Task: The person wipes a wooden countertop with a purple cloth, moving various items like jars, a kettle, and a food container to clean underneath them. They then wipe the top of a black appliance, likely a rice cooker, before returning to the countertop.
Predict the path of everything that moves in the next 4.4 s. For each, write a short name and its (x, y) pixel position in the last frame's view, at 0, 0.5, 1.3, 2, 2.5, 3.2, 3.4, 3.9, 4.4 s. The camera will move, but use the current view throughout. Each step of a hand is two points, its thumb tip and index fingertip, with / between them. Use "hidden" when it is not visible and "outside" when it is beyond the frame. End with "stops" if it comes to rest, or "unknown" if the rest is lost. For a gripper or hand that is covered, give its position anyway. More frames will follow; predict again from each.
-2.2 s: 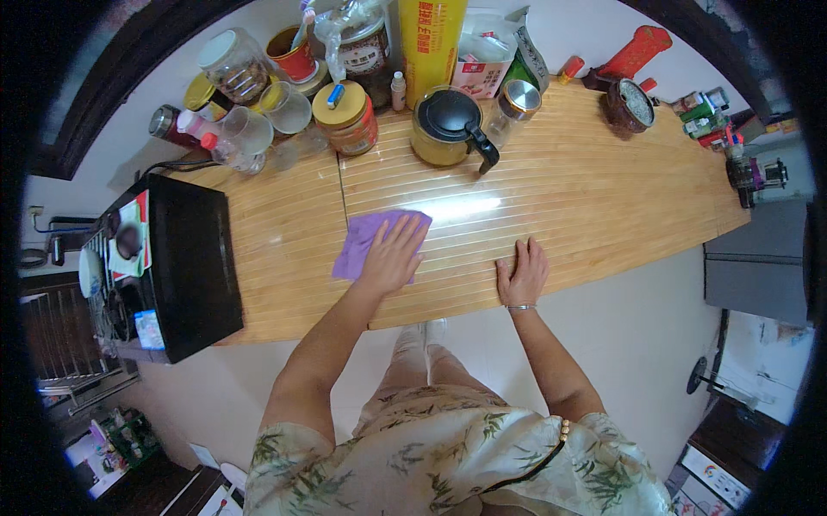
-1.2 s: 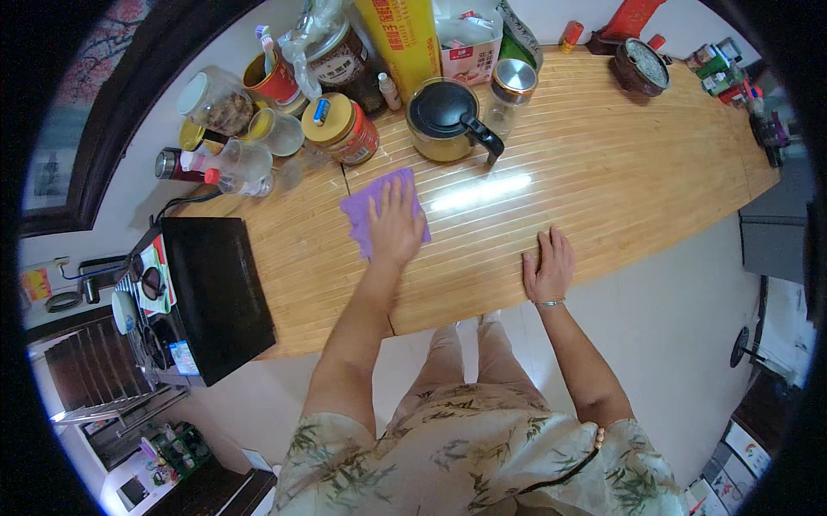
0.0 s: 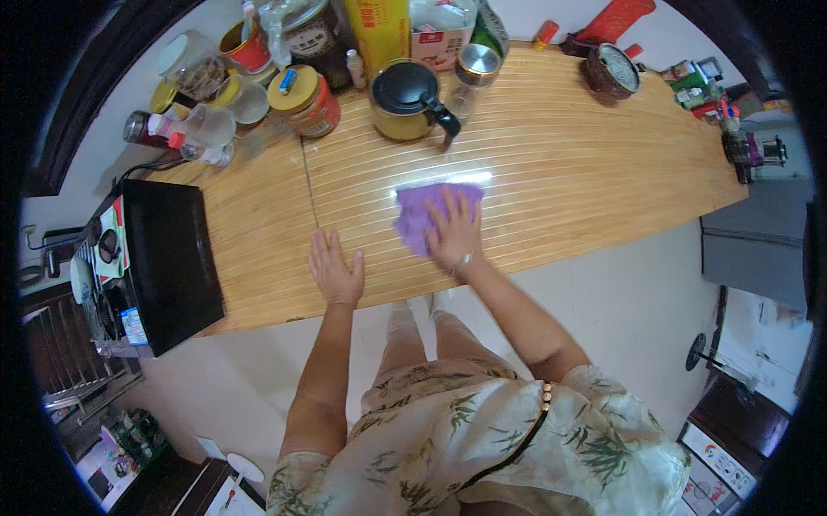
purple cloth: (435, 214) (523, 183) (450, 239) (483, 244) (509, 244) (599, 204) (600, 212) (600, 205) (603, 204)
right hand: (435, 229)/(435, 198) (499, 195)/(518, 169) (441, 256)/(443, 221) (481, 261)/(487, 233) (511, 259)/(515, 234) (570, 222)/(600, 194) (561, 235)/(596, 202) (582, 224)/(598, 198) (587, 219)/(602, 198)

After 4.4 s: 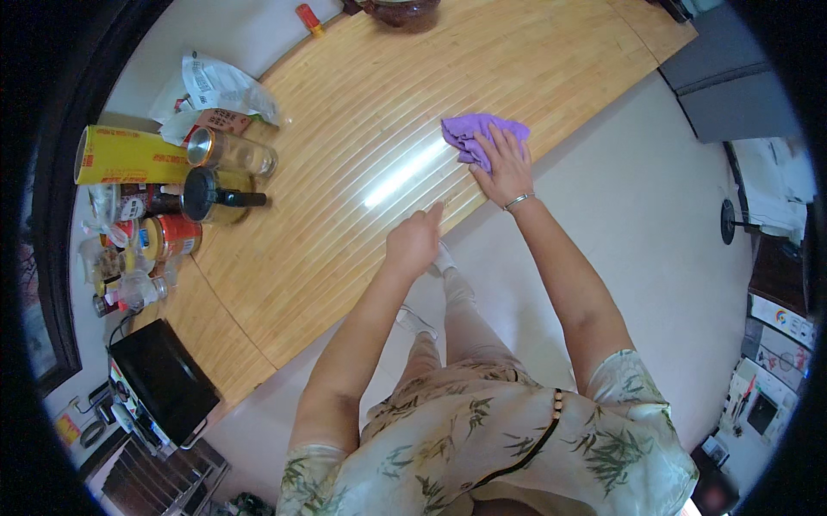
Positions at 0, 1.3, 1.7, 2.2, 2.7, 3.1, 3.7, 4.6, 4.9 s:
purple cloth: (483, 139) (484, 141) (480, 143) (433, 185) (550, 110) (493, 165) (380, 179) (408, 157) (327, 96)
left hand: (433, 232)/(438, 205) (436, 233)/(434, 207) (437, 232)/(437, 209) (359, 247)/(345, 231) (342, 248)/(316, 237) (344, 245)/(319, 233) (351, 250)/(326, 236) (358, 242)/(331, 230) (359, 248)/(332, 234)
right hand: (472, 168)/(478, 133) (470, 170)/(476, 135) (468, 176)/(471, 140) (423, 220)/(408, 186) (539, 134)/(532, 114) (499, 186)/(485, 175) (384, 194)/(364, 180) (416, 175)/(390, 157) (336, 115)/(318, 98)

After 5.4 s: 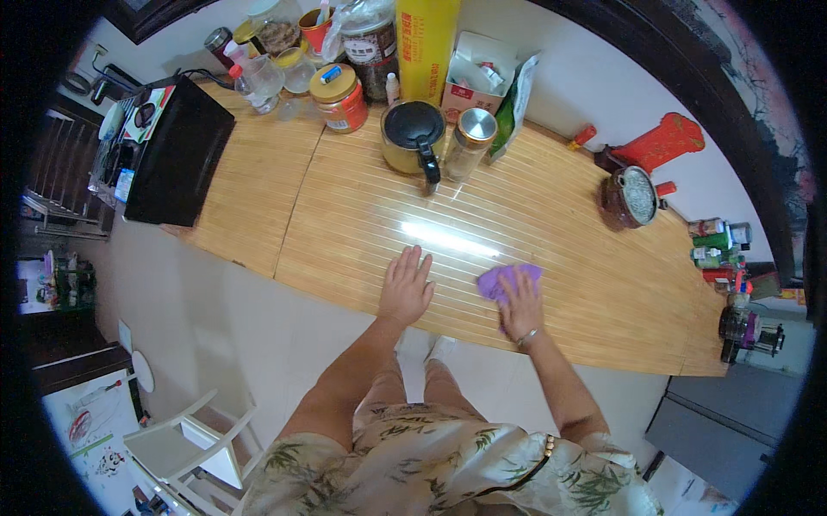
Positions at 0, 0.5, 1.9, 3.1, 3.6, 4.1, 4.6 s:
purple cloth: (509, 283) (496, 283) (539, 318) (656, 319) (584, 335) (592, 343) (677, 348)
left hand: (431, 284)/(427, 256) (423, 280)/(419, 252) (412, 272)/(409, 245) (527, 312)/(531, 286) (521, 306)/(526, 279) (542, 319)/(548, 300) (574, 325)/(573, 304)
right hand: (500, 298)/(503, 272) (481, 297)/(492, 270) (526, 327)/(538, 309) (647, 321)/(652, 312) (579, 345)/(581, 328) (592, 351)/(592, 339) (668, 352)/(675, 342)

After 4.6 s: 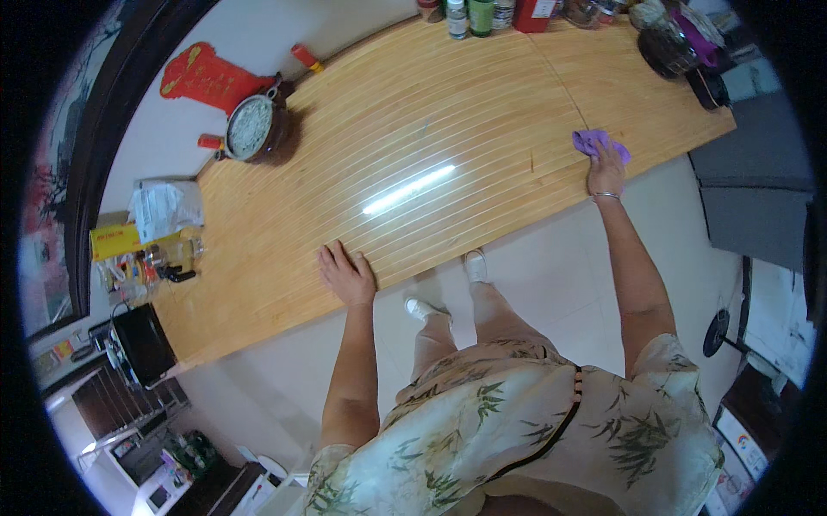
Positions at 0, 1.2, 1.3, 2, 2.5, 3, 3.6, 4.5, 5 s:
purple cloth: (600, 146) (533, 158) (533, 158) (467, 160) (552, 76) (416, 62) (397, 73) (415, 80) (409, 52)
left hand: (357, 256)/(334, 243) (447, 259)/(449, 242) (447, 260)/(449, 243) (436, 233)/(432, 218) (450, 221)/(426, 200) (456, 234)/(430, 213) stops
right hand: (590, 160)/(589, 141) (524, 178)/(522, 150) (523, 181)/(521, 153) (469, 183)/(455, 160) (545, 96)/(545, 70) (411, 82)/(403, 60) (397, 93)/(384, 72) (421, 103)/(409, 78) (407, 75)/(405, 49)

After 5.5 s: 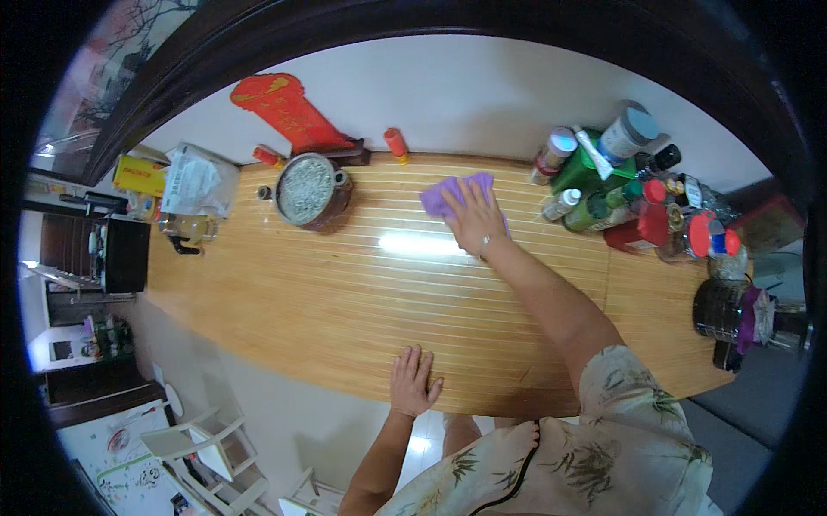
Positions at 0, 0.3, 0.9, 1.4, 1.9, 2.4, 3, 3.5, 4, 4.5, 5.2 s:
purple cloth: (460, 197) (446, 257) (442, 201) (603, 366) (634, 270) (600, 273) (558, 377) (673, 353) (674, 266) (661, 299) (689, 353)
left hand: (440, 380)/(429, 354) (440, 376)/(428, 350) (433, 378)/(422, 352) (426, 353)/(418, 330) (513, 374)/(497, 350) (512, 377)/(497, 354) (493, 363)/(487, 343) (522, 369)/(512, 352) (531, 375)/(518, 358) (532, 375)/(519, 359) (529, 365)/(513, 348)
right hand: (450, 222)/(448, 193) (436, 273)/(429, 246) (433, 226)/(432, 198) (588, 381)/(601, 356) (615, 283)/(628, 258) (580, 294)/(586, 263) (550, 388)/(545, 367) (652, 361)/(670, 342) (655, 275)/(668, 253) (652, 297)/(665, 274) (674, 356)/(688, 342)

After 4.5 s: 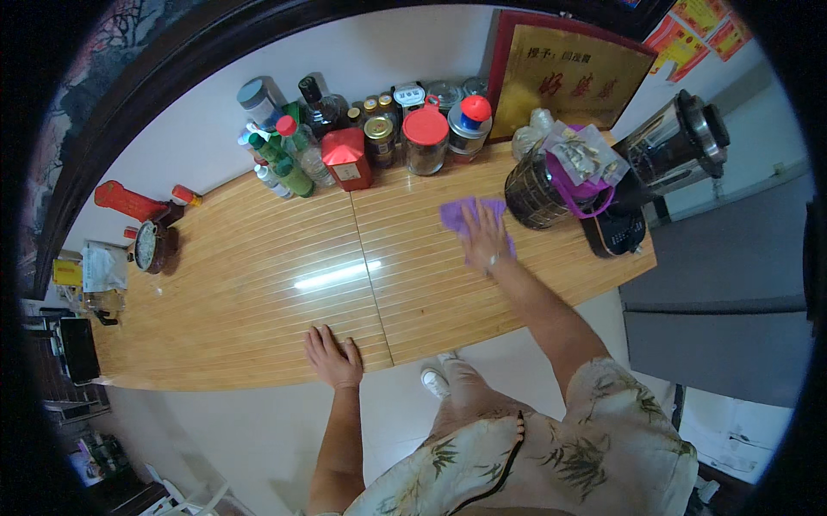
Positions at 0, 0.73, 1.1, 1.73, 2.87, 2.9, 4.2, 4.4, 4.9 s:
purple cloth: (474, 219) (563, 263) (450, 313) (437, 312) (553, 285) (553, 285) (553, 285) (553, 285) (546, 281)
large glass jar with purple lid and plastic packets on top: (557, 182) (557, 182) (557, 182) (557, 182) (559, 178) (558, 179) (401, 186) stops
left hand: (349, 339)/(324, 325) (341, 331)/(317, 317) (335, 328)/(311, 316) (343, 331)/(317, 318) (504, 190)/(493, 178) (506, 182)/(497, 173) (342, 188)/(356, 181) (335, 187)/(350, 178) (431, 272)/(424, 259)
right hand: (463, 223)/(470, 194) (543, 274)/(556, 253) (448, 325)/(440, 305) (419, 333)/(420, 306) (584, 205)/(565, 197) (584, 201)/(565, 193) (442, 194)/(424, 193) (421, 192)/(412, 191) (523, 301)/(529, 273)

